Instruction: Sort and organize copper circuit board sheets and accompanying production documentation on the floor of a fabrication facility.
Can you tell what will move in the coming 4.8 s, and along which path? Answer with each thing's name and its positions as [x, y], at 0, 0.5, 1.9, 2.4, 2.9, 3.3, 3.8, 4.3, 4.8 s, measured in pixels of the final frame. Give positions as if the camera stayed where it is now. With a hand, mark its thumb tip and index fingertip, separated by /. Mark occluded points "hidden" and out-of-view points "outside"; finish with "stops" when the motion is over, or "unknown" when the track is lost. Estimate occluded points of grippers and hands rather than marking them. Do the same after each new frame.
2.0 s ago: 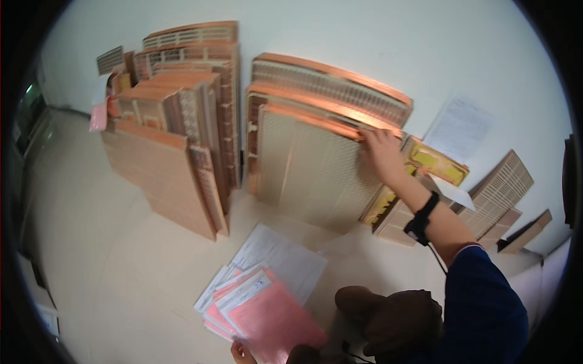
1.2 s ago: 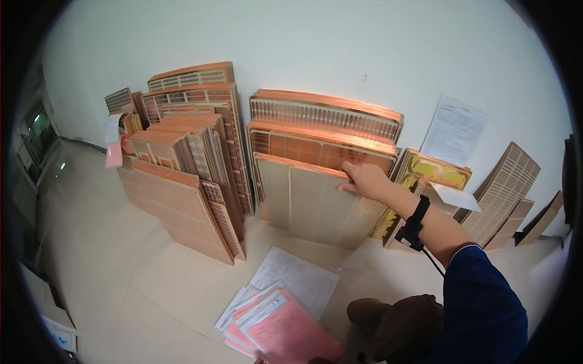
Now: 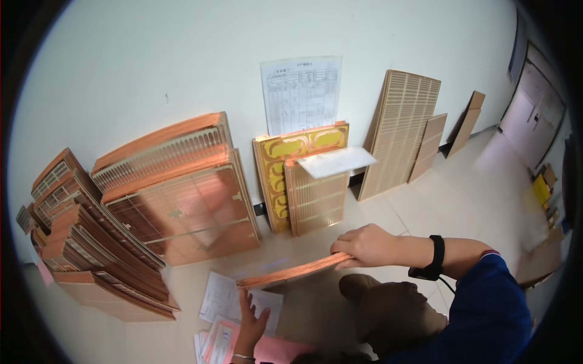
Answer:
stack of beige copper-edged circuit boards: [296, 272] [289, 268] [379, 178] stops
left hand: [267, 311]/[244, 290] [279, 298]/[256, 277] outside outside outside outside outside outside outside
right hand: [342, 268]/[341, 251] [343, 265]/[331, 245] unknown

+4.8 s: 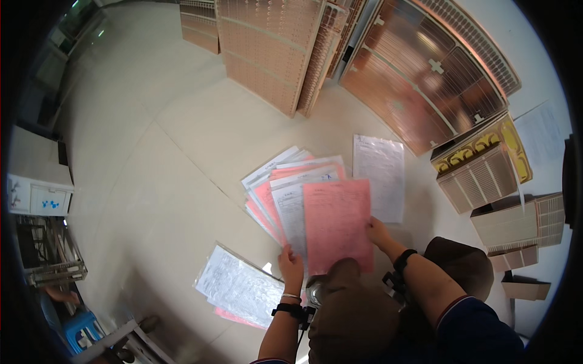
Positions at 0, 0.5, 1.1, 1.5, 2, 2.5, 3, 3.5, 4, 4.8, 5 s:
pink production form in sleeve: [337, 226] [340, 226] [370, 201] [371, 201] [369, 203] [364, 205] [347, 213] [331, 217] [346, 213] [367, 205] [355, 206]
white production form in sleeve: [290, 217] [290, 217] [308, 220] [302, 222] [301, 221] [299, 222] [291, 222] [286, 209] [317, 204] [347, 215] [338, 206]
white production form in sleeve: hidden hidden hidden hidden hidden hidden hidden hidden [296, 210] [310, 214] [322, 212]
left hand: [298, 256]/[290, 245] [296, 256]/[289, 247] [293, 257]/[287, 247] [292, 259]/[285, 247] [290, 260]/[284, 248] [291, 260]/[284, 249] [291, 259]/[285, 248] [304, 253]/[294, 243] [316, 253]/[316, 241] [301, 251]/[294, 245] [323, 251]/[322, 249]
right hand: [367, 224]/[366, 222] [369, 223]/[369, 223] [399, 203]/[398, 205] [399, 204]/[399, 202] [396, 203]/[396, 203] [392, 204]/[391, 206] [377, 210]/[376, 208] [361, 221]/[360, 219] [358, 225]/[370, 207] [343, 229]/[345, 232] [334, 235]/[337, 237]

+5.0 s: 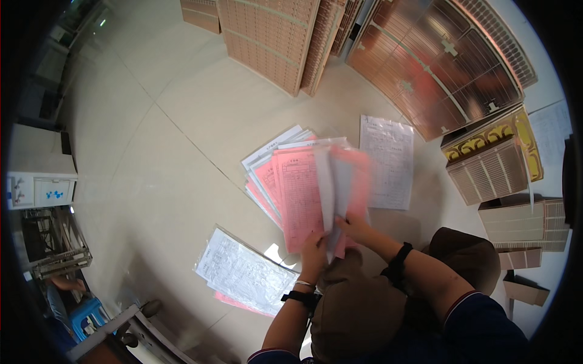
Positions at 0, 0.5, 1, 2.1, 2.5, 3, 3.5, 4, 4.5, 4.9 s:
white production form in sleeve: [325, 196] [331, 200] [344, 201] [349, 204] hidden hidden hidden hidden hidden hidden
pink production form in sleeve: [299, 196] [301, 193] [309, 198] [342, 200] [352, 198] hidden hidden hidden hidden hidden
pink production form in sleeve: hidden hidden hidden [318, 185] [339, 188] hidden hidden hidden hidden hidden
left hand: [325, 237]/[324, 234] [314, 230]/[314, 222] [293, 215]/[287, 206] [312, 225]/[309, 215] [335, 231]/[337, 221] [308, 236]/[303, 226] [273, 212]/[267, 203] [499, 195]/[492, 187] [499, 240]/[498, 240] [469, 229]/[466, 228]
right hand: [337, 220]/[340, 223] [337, 219]/[337, 219] [348, 220]/[347, 222] [344, 219]/[345, 223] [342, 219]/[341, 225] [336, 234]/[323, 224] [509, 230]/[503, 229] [538, 223]/[543, 217] [539, 220]/[544, 215] [531, 249]/[533, 250]

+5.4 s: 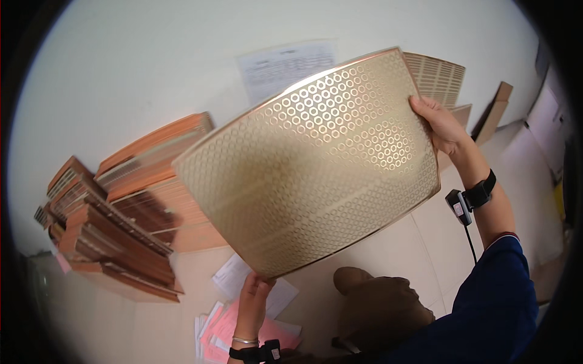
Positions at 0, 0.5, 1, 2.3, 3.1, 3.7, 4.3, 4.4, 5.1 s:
beige circuit board with ring pattern: [310, 164] [289, 173] [297, 176] [305, 179] [326, 178] [419, 176] [407, 147] stops
left hand: [265, 279]/[263, 268] [243, 283]/[241, 279] [248, 282]/[248, 279] [252, 281]/[254, 280] [262, 282]/[266, 275] [269, 274]/[270, 273] [319, 264]/[316, 264] [317, 261]/[313, 264] [231, 306]/[232, 305]
right hand: [413, 97]/[402, 104] [376, 97]/[368, 106] [382, 100]/[374, 109] [388, 108]/[380, 116] [385, 122]/[377, 127] [416, 176]/[417, 173] [387, 251]/[385, 249] [386, 266]/[385, 266] [375, 269]/[371, 267]

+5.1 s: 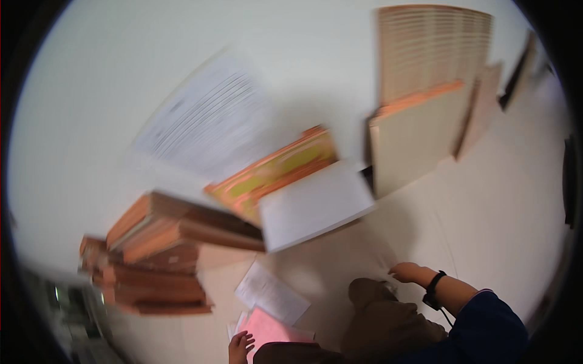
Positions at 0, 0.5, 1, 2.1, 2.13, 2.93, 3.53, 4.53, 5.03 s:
left hand: [245, 336]/[248, 332] outside outside unknown
right hand: [393, 276]/[389, 273] [381, 289]/[379, 287] outside unknown

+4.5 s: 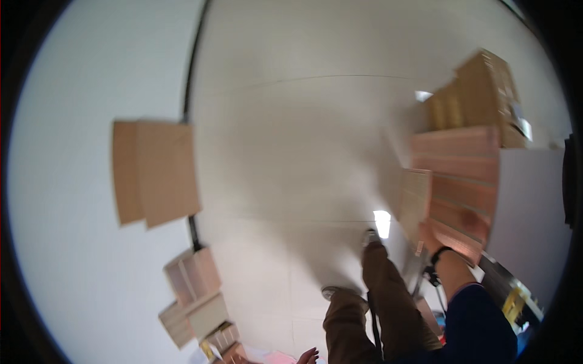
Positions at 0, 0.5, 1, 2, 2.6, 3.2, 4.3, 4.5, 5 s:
small beige circuit board: [414, 207] [368, 230] [260, 303] [214, 311] [222, 314] stops
left hand: [314, 358]/[315, 349] outside/[320, 362] outside outside outside outside outside outside outside
right hand: [419, 227]/[419, 227] [383, 244]/[386, 238] [252, 317]/[254, 313] [206, 320]/[203, 318] [213, 363]/[215, 363] outside outside outside outside

